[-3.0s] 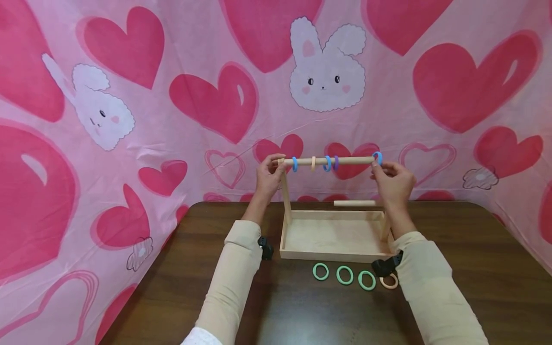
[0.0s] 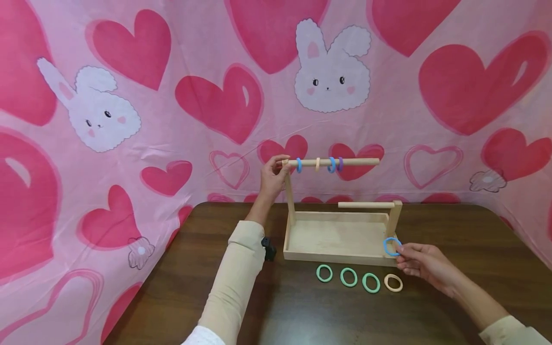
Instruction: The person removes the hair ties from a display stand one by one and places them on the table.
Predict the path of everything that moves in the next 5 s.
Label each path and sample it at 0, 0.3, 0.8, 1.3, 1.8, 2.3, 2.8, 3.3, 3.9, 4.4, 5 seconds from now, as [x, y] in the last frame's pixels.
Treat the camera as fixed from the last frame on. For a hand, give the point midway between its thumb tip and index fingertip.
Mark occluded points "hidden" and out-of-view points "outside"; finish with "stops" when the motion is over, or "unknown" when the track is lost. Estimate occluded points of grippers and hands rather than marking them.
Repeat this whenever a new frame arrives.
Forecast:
blue hair tie: [392, 247] [398, 266] [412, 281] stops
right hand: [402, 253] [407, 273] [424, 290] [423, 291] [423, 288] [425, 276] [402, 242] [370, 210] [351, 184] [343, 170] [341, 165]

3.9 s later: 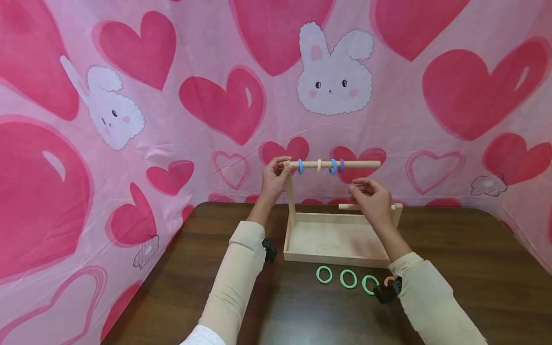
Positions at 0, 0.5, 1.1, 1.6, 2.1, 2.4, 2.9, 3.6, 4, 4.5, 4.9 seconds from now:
purple hair tie: [342, 167] [342, 167] [342, 165] [343, 165] [349, 164] [354, 163] [364, 163] [380, 163] [385, 166] [389, 173] [393, 181]
right hand: [352, 185] [344, 171] [342, 167] [343, 167] [350, 166] [354, 166] [363, 166] [381, 166] [389, 169] [393, 175] [398, 185]

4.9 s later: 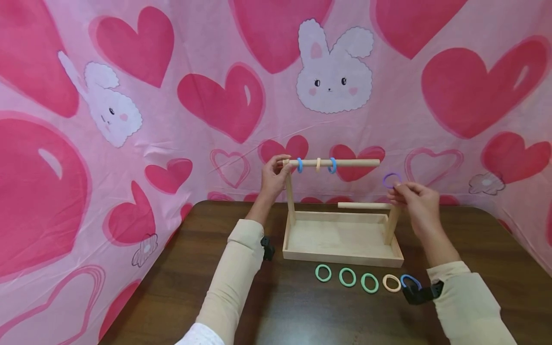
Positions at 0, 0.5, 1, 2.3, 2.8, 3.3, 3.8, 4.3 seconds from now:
purple hair tie: [392, 180] [394, 196] [397, 219] [417, 281] [418, 302] [419, 306] [418, 306] [414, 307]
right hand: [397, 184] [400, 199] [406, 224] [430, 288] [432, 308] [433, 316] [435, 316] [419, 285]

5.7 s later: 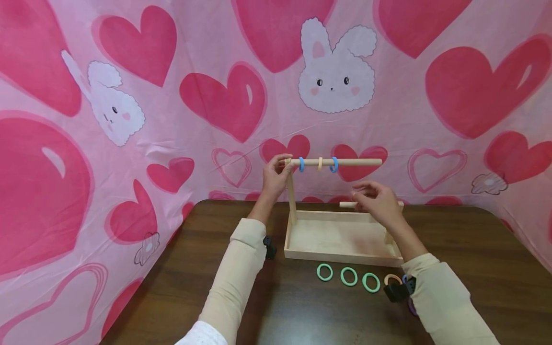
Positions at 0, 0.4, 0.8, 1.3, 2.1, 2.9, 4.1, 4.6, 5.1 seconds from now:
blue hair tie: [335, 164] [335, 164] [335, 164] [335, 164] [347, 162] [363, 162] [386, 165] [390, 173] [395, 181]
right hand: [354, 191] [345, 179] [338, 170] [336, 168] [346, 165] [364, 165] [389, 168] [394, 176] [402, 186]

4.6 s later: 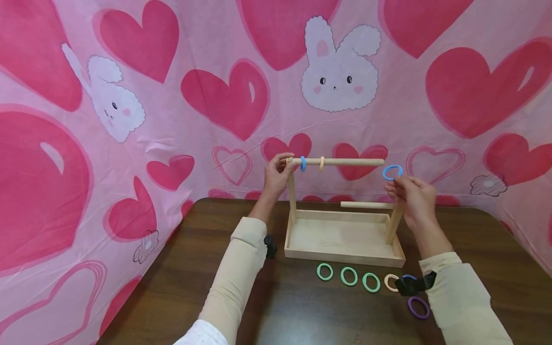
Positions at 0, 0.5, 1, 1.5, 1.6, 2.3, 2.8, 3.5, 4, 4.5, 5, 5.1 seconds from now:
blue hair tie: [392, 172] [397, 181] [398, 199] [397, 229] [395, 237] [393, 281] [392, 298] [387, 300] stops
right hand: [397, 176] [404, 186] [407, 206] [410, 235] [409, 243] [406, 287] [403, 305] [399, 307] [398, 296] [393, 251] [374, 217] [370, 214]

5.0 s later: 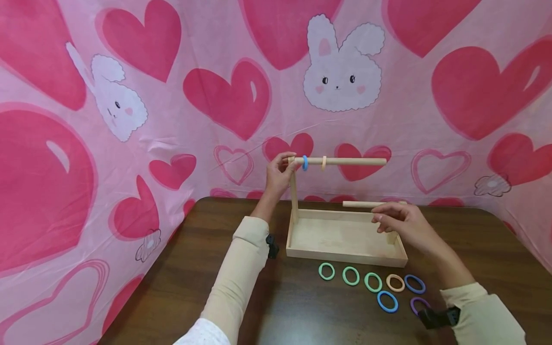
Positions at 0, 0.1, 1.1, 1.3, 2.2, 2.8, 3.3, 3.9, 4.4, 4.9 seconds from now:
peach hair tie: [324, 162] [324, 162] [324, 162] [324, 162] [324, 162] [324, 161] [331, 161] [341, 161] [352, 161] [359, 159]
right hand: [377, 217] [372, 214] [337, 182] [333, 174] [324, 169] [323, 166] [329, 166] [341, 167] [349, 166] [358, 165]

